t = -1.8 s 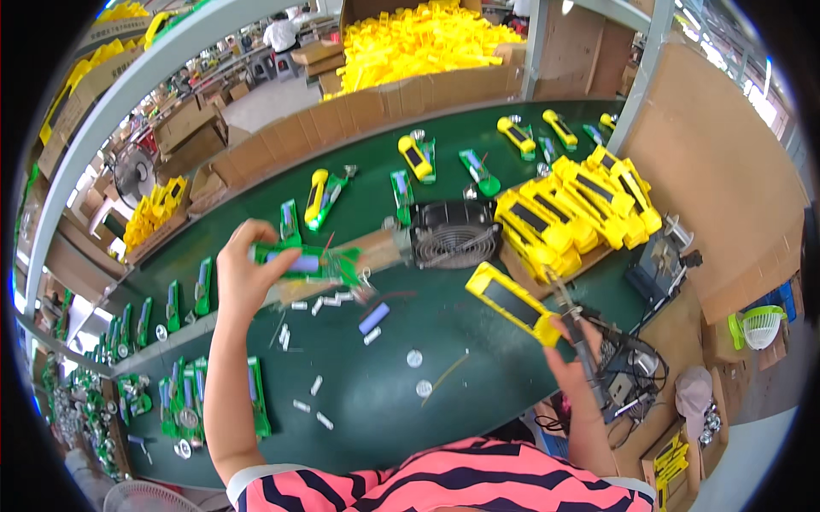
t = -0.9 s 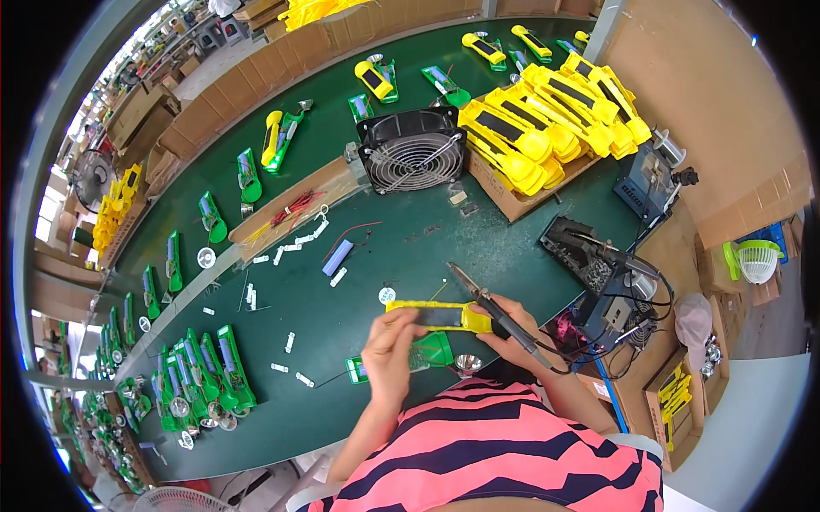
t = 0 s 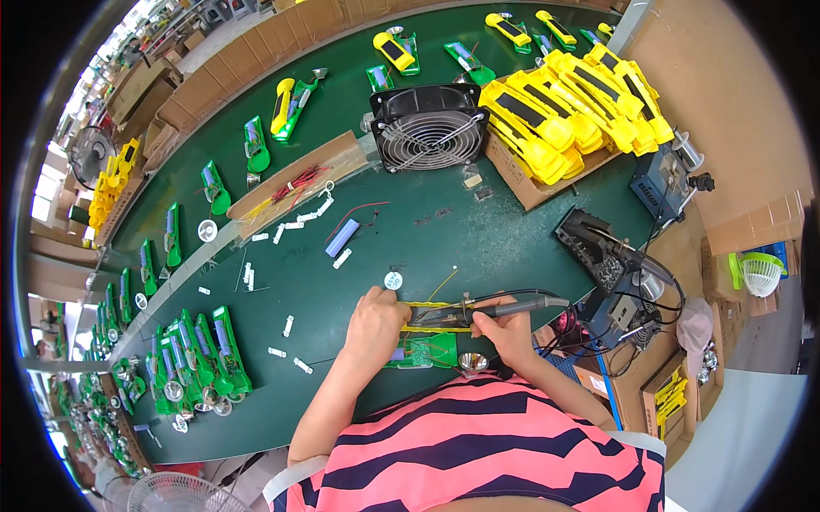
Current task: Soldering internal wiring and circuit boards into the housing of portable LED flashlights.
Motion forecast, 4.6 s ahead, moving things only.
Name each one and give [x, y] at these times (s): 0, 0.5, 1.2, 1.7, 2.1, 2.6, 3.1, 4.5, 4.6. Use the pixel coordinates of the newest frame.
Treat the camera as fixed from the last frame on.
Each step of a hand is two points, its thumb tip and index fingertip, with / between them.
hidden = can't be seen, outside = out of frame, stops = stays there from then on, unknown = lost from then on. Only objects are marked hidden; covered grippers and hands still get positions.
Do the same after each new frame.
soldering iron: [493, 310] [493, 310] [517, 319] [515, 319] [497, 313] [523, 300] [515, 301] [480, 323] [472, 335]
yellow flashlight cover with solar panel: [433, 316] [433, 317] [441, 318] [441, 317] [424, 314] [422, 318] [423, 319] [415, 315] [417, 315]
left hand: [398, 318]/[401, 319] [396, 321]/[400, 320] [395, 318]/[398, 319] [432, 361]/[436, 356] [432, 329]/[434, 324] [427, 324]/[425, 323] [426, 324]/[425, 324] [415, 342]/[408, 332] [413, 347]/[407, 340]
right hand: [471, 316]/[474, 306] [472, 316]/[473, 307] [491, 337]/[491, 308] [489, 339]/[488, 308] [472, 330]/[472, 298] [503, 311]/[502, 301] [491, 314]/[490, 302] [461, 353]/[458, 301] [458, 368]/[454, 314]

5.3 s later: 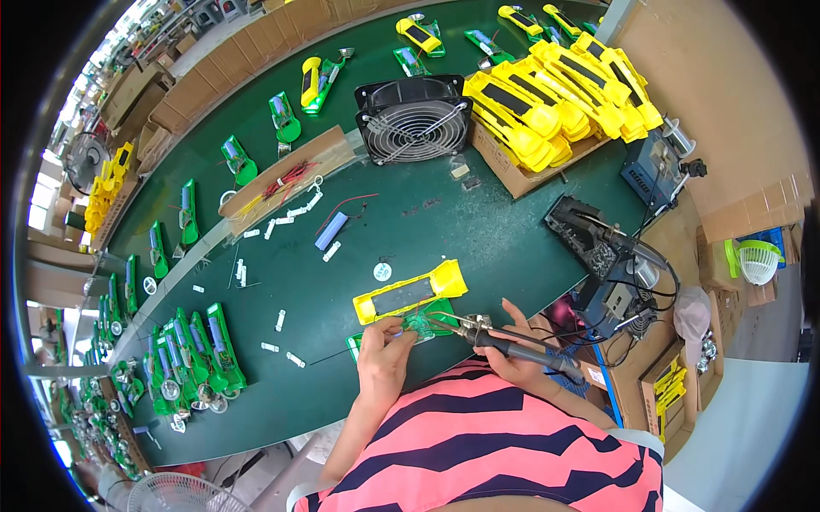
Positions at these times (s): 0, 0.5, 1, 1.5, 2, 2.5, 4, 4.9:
soldering iron: [507, 346] [509, 339] [509, 340] [516, 343] [516, 342] [514, 341] [514, 329] [595, 190]
left hand: [409, 341]/[408, 335] [407, 340]/[405, 339] [406, 340]/[405, 337] [407, 338]/[404, 335] [409, 336]/[403, 331] [367, 358]/[370, 339] [405, 352]/[416, 338] [356, 325]/[350, 308]
right hand: [479, 349]/[480, 335] [479, 343]/[483, 328] [480, 345]/[484, 328] [492, 342]/[497, 328] [491, 343]/[496, 330] [492, 341]/[492, 330] [491, 334]/[492, 321] [571, 184]/[581, 166]

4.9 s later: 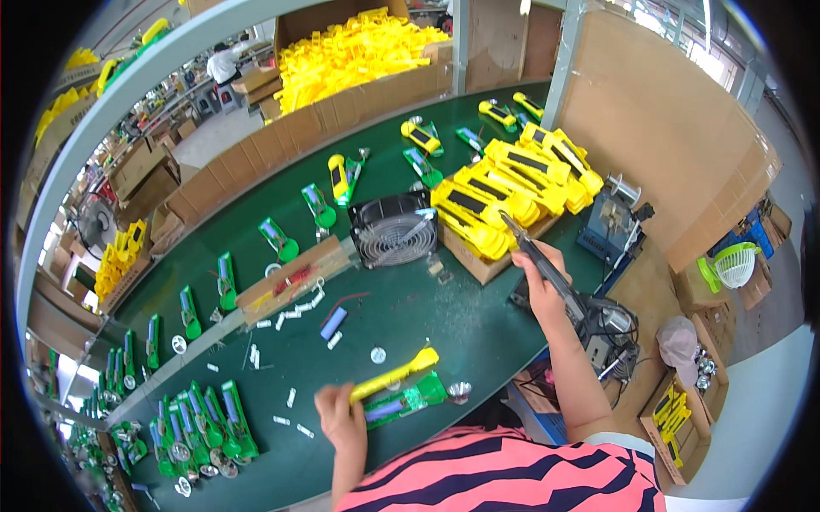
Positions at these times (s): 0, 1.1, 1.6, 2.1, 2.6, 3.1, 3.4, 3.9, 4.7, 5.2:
soldering iron: [542, 262] [492, 246] [536, 286] [465, 382] [457, 386] [449, 386] [450, 385] [474, 401] [468, 390] [453, 388]
yellow flashlight cover with solar panel: [391, 375] [256, 234] stops
green flashlight housing with battery: [402, 402] [267, 233] stops
yellow flashlight cover with solar panel: hidden [472, 210] [465, 256] [410, 371] [404, 402] [400, 404] [401, 404] [408, 401] [409, 399] [395, 399]
green flashlight housing with battery: [278, 239] [287, 237] [380, 403] [388, 427] stops
left hand: [356, 404]/[350, 389] [286, 241]/[295, 232] [391, 410]/[379, 388] [388, 396]/[392, 386] [369, 412]/[371, 411] [372, 412]/[372, 410] [372, 412]/[372, 411] [367, 412]/[371, 411] [404, 431]/[406, 428] [411, 416]/[409, 413]
right hand: [521, 262]/[527, 246] [480, 251]/[483, 223] [509, 296]/[524, 272] [455, 387]/[445, 372] [438, 397]/[437, 385] [430, 396]/[430, 388] [431, 395]/[431, 388] [454, 407]/[448, 392] [452, 407]/[441, 383] [440, 406]/[429, 380]

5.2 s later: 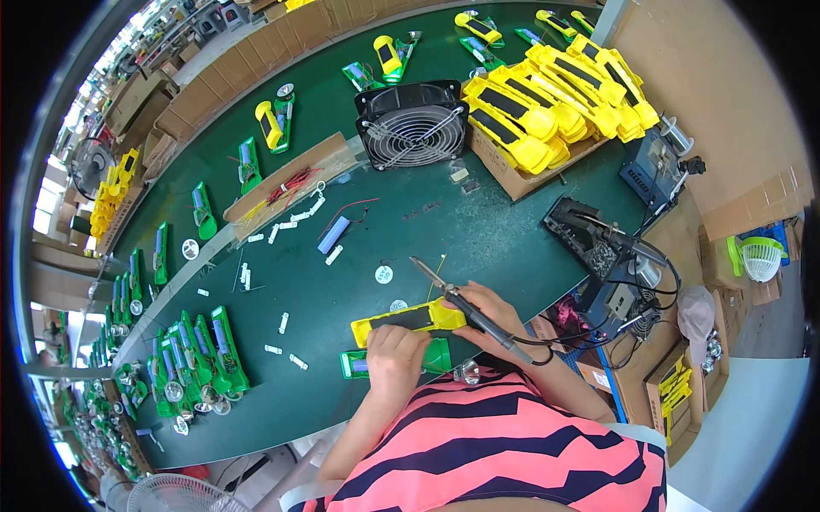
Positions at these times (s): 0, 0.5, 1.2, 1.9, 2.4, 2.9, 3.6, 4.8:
soldering iron: [474, 314] [511, 303] [494, 303] [448, 344] [467, 294] [506, 343] [504, 329] [516, 327]
yellow flashlight cover with solar panel: [407, 320] [404, 329] [406, 328] [407, 327] [402, 285] [406, 279] stops
green flashlight housing with battery: [397, 360] [397, 360] [397, 360] [413, 362] [404, 317] stops
left hand: [424, 342]/[423, 338] [407, 332]/[407, 332] [407, 332]/[406, 333] [408, 332]/[405, 331] [410, 339]/[410, 332] [409, 324]/[408, 320] [405, 326]/[402, 324] [403, 321]/[400, 319]
right hand: [457, 333]/[449, 302] [482, 321]/[483, 306] [471, 315]/[470, 306] [434, 381]/[433, 326] [451, 330]/[434, 284] [479, 343]/[474, 328] [479, 331]/[484, 319] [496, 329]/[499, 315]

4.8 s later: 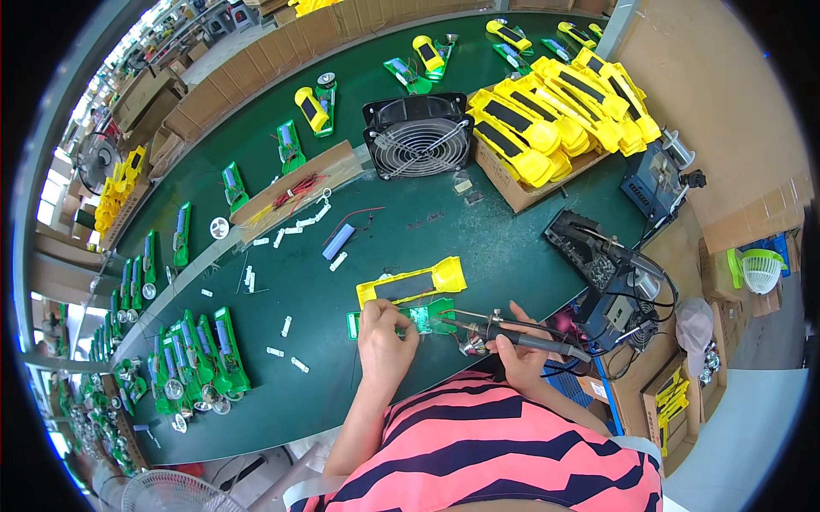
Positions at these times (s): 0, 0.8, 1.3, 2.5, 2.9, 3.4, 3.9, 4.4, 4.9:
left hand: [405, 328]/[401, 326] [364, 373]/[366, 356] [412, 333]/[412, 327] [405, 334]/[401, 332] [404, 333]/[400, 330] [384, 349]/[387, 337] [384, 344]/[388, 328] [404, 345]/[413, 331] [406, 347]/[414, 337]

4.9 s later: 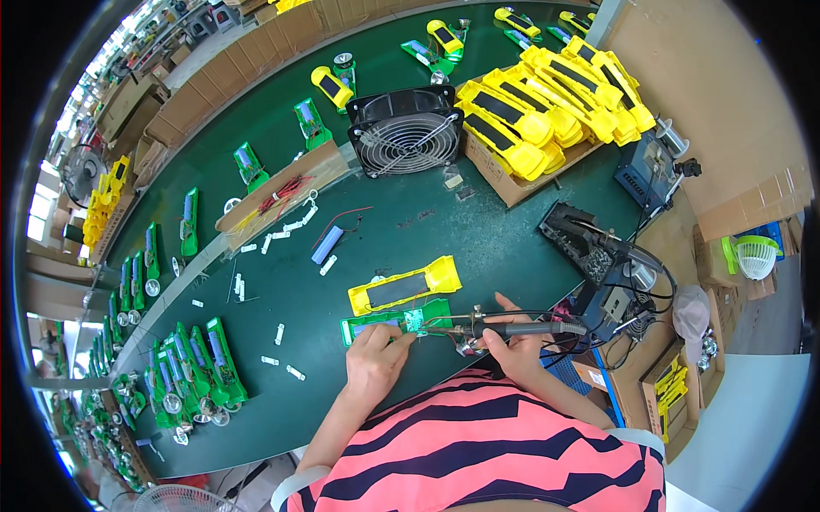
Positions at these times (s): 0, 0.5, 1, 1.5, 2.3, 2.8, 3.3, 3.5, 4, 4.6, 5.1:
soldering iron: [509, 329] [506, 331] [515, 329] [539, 320] [619, 143] [621, 133] [632, 168] [559, 270] [481, 305] [476, 321] [466, 316]
yellow flashlight cover with solar panel: [402, 288] [402, 288] [402, 288] [404, 283] [366, 273] [235, 149] stops
green flashlight housing with battery: [397, 323] [398, 322] [398, 323] [401, 321] [396, 265] [249, 146] stops
yellow flashlight cover with solar panel: hidden hidden hidden hidden [580, 109] [578, 102] [549, 135] [465, 235] [427, 282] [409, 330] [408, 330]
green flashlight housing with battery: [250, 166] [250, 166] [250, 166] [250, 166] [250, 166] [250, 166] [281, 149] [370, 312] [386, 367] stops
left hand: [402, 347]/[410, 336] [403, 345]/[410, 334] [403, 344]/[410, 335] [360, 307]/[359, 294] [349, 313]/[329, 298] [250, 178]/[234, 155] [281, 173]/[282, 133] [362, 316]/[371, 288] [439, 338]/[435, 317] [372, 335]/[373, 334] [373, 335]/[374, 333]
right hand: [482, 333]/[485, 321] [479, 336]/[481, 324] [491, 330]/[495, 317] [514, 321]/[516, 306] [601, 138]/[617, 115] [597, 142]/[621, 112] [590, 178]/[607, 141] [519, 268]/[520, 237] [471, 310]/[463, 285] [452, 332]/[453, 316] [444, 325]/[443, 314]

